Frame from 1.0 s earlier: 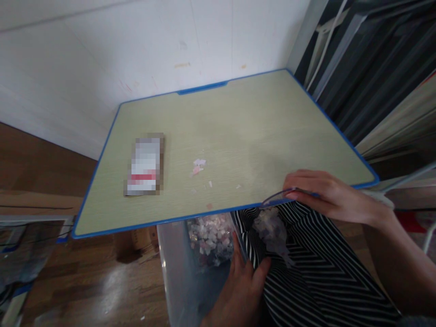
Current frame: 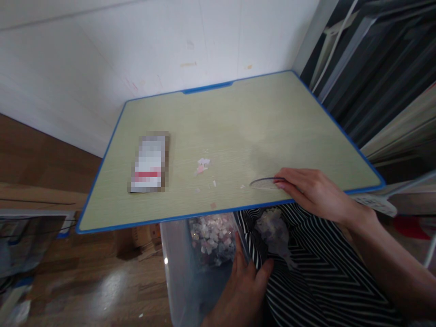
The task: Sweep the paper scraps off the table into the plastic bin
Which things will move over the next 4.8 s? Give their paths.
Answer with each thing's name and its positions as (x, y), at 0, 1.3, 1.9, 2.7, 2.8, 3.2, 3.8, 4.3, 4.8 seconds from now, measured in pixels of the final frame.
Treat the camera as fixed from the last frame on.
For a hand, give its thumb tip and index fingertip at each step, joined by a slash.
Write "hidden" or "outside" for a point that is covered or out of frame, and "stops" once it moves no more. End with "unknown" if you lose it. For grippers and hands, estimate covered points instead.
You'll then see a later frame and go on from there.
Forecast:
clear plastic protractor: (270, 183) (267, 184) (253, 198) (267, 196) (270, 195) (239, 198) (225, 204) (225, 184) (233, 180)
left hand: (257, 287)/(273, 261) (258, 284)/(273, 260) (259, 288)/(275, 260) (261, 290)/(275, 261) (261, 288)/(275, 260) (260, 287)/(274, 259) (261, 291)/(275, 261) (268, 287)/(275, 260) (266, 289)/(275, 259)
right hand: (277, 184)/(274, 187) (273, 183)/(275, 192) (258, 194)/(263, 204) (273, 194)/(284, 208) (274, 195)/(287, 211) (242, 198)/(252, 210) (232, 200)/(236, 208) (228, 183)/(230, 188) (236, 178)/(238, 184)

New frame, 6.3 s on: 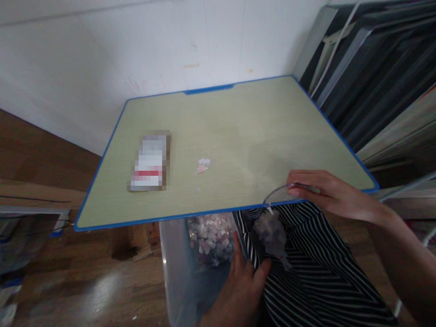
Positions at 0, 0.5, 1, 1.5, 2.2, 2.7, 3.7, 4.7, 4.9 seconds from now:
clear plastic protractor: (283, 193) (253, 189) (228, 170) (205, 181) (219, 194) (284, 197) (222, 150) (221, 160) (228, 165)
white square paper scrap: hidden hidden hidden hidden hidden hidden (204, 167) (204, 169) (214, 173)
left hand: (254, 287)/(271, 261) (256, 286)/(271, 261) (263, 285)/(272, 260) (265, 284)/(271, 259) (264, 284)/(272, 259) (259, 290)/(270, 261) (265, 276)/(272, 258) stops
right hand: (289, 188)/(300, 198) (256, 186)/(270, 195) (235, 169)/(241, 178) (212, 177)/(220, 186) (223, 191)/(237, 199) (288, 195)/(296, 204) (226, 146)/(235, 152) (228, 159)/(233, 167) (229, 161)/(237, 168)

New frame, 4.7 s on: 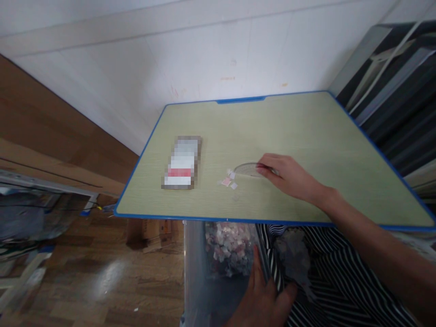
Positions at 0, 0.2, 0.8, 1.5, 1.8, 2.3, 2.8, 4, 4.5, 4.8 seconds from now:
clear plastic protractor: (251, 169) (257, 175) (248, 186) (268, 176) (266, 172) (264, 175) (284, 183) (286, 197) (286, 203) (307, 211)
white square paper scrap: (234, 186) (234, 186) (235, 187) (258, 185) (258, 185) (258, 185) (258, 185) (258, 185) (261, 206) (282, 214)
white square paper scrap: (232, 175) (242, 181) (241, 180) (241, 179) (241, 179) (247, 177) (262, 182) stops
right hand: (258, 169)/(261, 178) (258, 171)/(265, 179) (254, 182)/(258, 188) (273, 174)/(278, 184) (270, 170)/(274, 179) (269, 173)/(273, 181) (290, 180)/(293, 190) (294, 192)/(295, 200) (293, 201)/(294, 210) (313, 209)/(319, 218)

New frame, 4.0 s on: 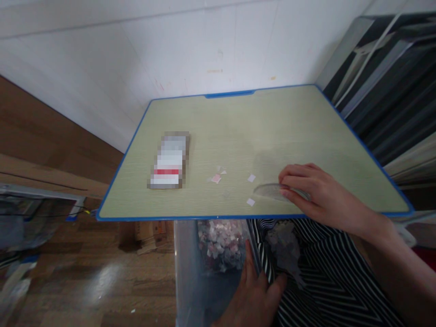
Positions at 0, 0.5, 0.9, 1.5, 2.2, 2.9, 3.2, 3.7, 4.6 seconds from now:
clear plastic protractor: (274, 191) (274, 197) (294, 204) (282, 203) (286, 204) (283, 208) (297, 213) (281, 185) (303, 214)
white square paper scrap: (251, 202) (250, 202) (270, 208) (259, 210) (255, 210) (264, 211) (269, 215) (276, 214) (278, 213)
white square paper scrap: (251, 178) (251, 178) (251, 178) (251, 178) (251, 178) (251, 178) (251, 178) (251, 178) (280, 208)
left hand: (274, 293)/(284, 274) (272, 292)/(285, 274) (273, 294)/(285, 276) (266, 295)/(283, 275) (264, 295)/(283, 275) (263, 295)/(282, 275) (262, 296)/(282, 276) (260, 296)/(282, 275) (263, 298)/(282, 275)
right hand: (281, 186)/(283, 194) (281, 195)/(282, 203) (299, 201)/(305, 210) (286, 199)/(292, 209) (295, 201)/(294, 209) (298, 203)/(294, 213) (315, 208)/(308, 216) (294, 185)/(292, 190) (322, 213)/(315, 218)

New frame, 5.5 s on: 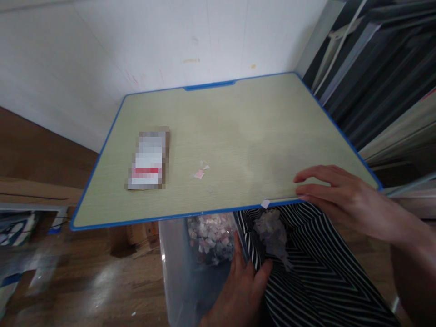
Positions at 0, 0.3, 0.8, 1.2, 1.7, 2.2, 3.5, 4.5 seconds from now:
clear plastic protractor: (290, 198) (285, 198) (252, 194) (221, 199) (249, 169) (212, 184) (219, 162) (227, 171)
pink paper scrap: (200, 174) (200, 174) (200, 174) (200, 174) (200, 174) (200, 174) (200, 174) (207, 181)
left hand: (255, 286)/(272, 262) (257, 287)/(272, 262) (260, 286)/(273, 261) (265, 281)/(272, 260) (269, 282)/(274, 260) (269, 282)/(273, 259) stops
right hand: (306, 199)/(299, 202) (303, 195)/(294, 199) (266, 185)/(257, 194) (232, 193)/(232, 196) (254, 164)/(262, 173) (220, 180)/(230, 187) (224, 162)/(231, 168) (232, 171)/(240, 175)

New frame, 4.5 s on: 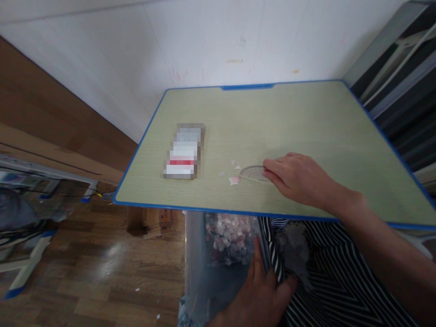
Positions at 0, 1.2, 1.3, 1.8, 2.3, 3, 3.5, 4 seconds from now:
clear plastic protractor: (258, 174) (264, 181) (263, 173) (259, 191) (252, 202) (306, 195) (333, 207) (315, 205)
pink paper scrap: (236, 180) (242, 184) (244, 184) (234, 202) hidden hidden hidden hidden
torn white paper scrap: (232, 182) (237, 184) (237, 184) (237, 184) (237, 184) (285, 200) (313, 220) hidden
left hand: (283, 292)/(296, 275) (286, 296)/(295, 274) (286, 296)/(294, 274) (285, 294)/(297, 274) (287, 298)/(297, 274) (286, 300)/(294, 276) (275, 301)/(291, 274) (272, 298)/(289, 274)
right hand: (265, 174)/(270, 180) (272, 180)/(281, 188) (271, 176)/(279, 184) (265, 189)/(276, 197) (260, 201)/(271, 208) (313, 192)/(324, 204) (344, 203)/(347, 219) (325, 202)/(331, 213)

